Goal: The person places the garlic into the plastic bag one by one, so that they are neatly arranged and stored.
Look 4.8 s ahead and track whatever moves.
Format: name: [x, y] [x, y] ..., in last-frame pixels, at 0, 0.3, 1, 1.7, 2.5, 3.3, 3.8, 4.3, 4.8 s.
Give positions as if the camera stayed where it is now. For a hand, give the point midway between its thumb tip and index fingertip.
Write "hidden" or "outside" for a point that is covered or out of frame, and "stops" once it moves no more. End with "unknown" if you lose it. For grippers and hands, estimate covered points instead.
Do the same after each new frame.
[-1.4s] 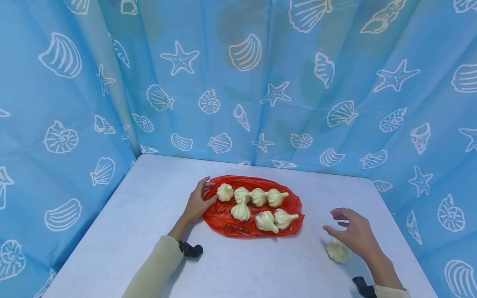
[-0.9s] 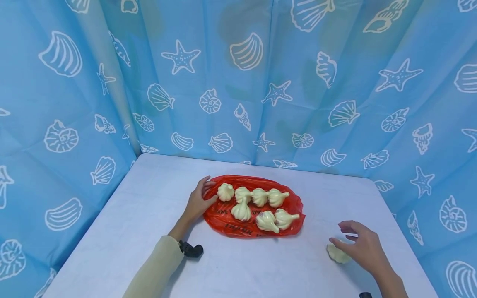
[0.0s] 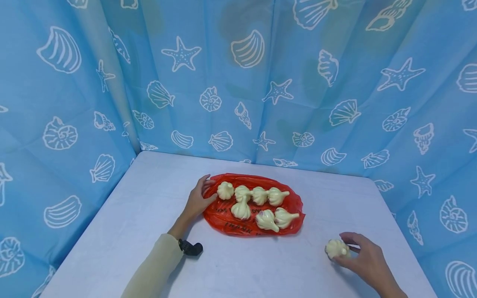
white garlic bulb: [336, 248] [337, 249] [337, 249] [337, 249] [322, 226] [284, 199] [259, 193] [238, 194] [228, 199]
right hand: [334, 243] [335, 247] [336, 246] [335, 245] [320, 223] [284, 198] [260, 192] [240, 193] [232, 197]

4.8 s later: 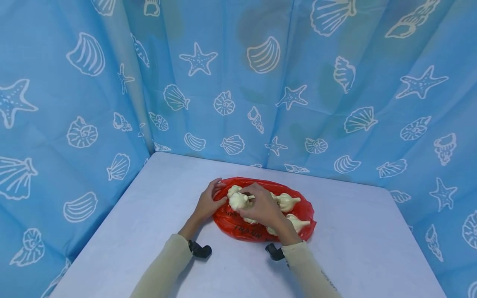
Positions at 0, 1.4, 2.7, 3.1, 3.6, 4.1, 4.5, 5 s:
white garlic bulb: [238, 202] [234, 209] stops
right hand: [243, 201] [237, 207] [239, 207] [254, 205] [272, 213] [276, 225] [274, 225] [272, 222]

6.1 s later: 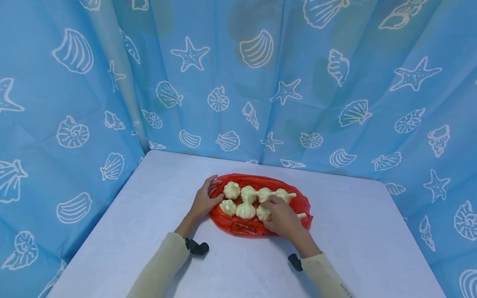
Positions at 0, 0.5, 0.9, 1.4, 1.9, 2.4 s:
right hand: [264, 213] [265, 210] [286, 197] [301, 200] [307, 194] unknown

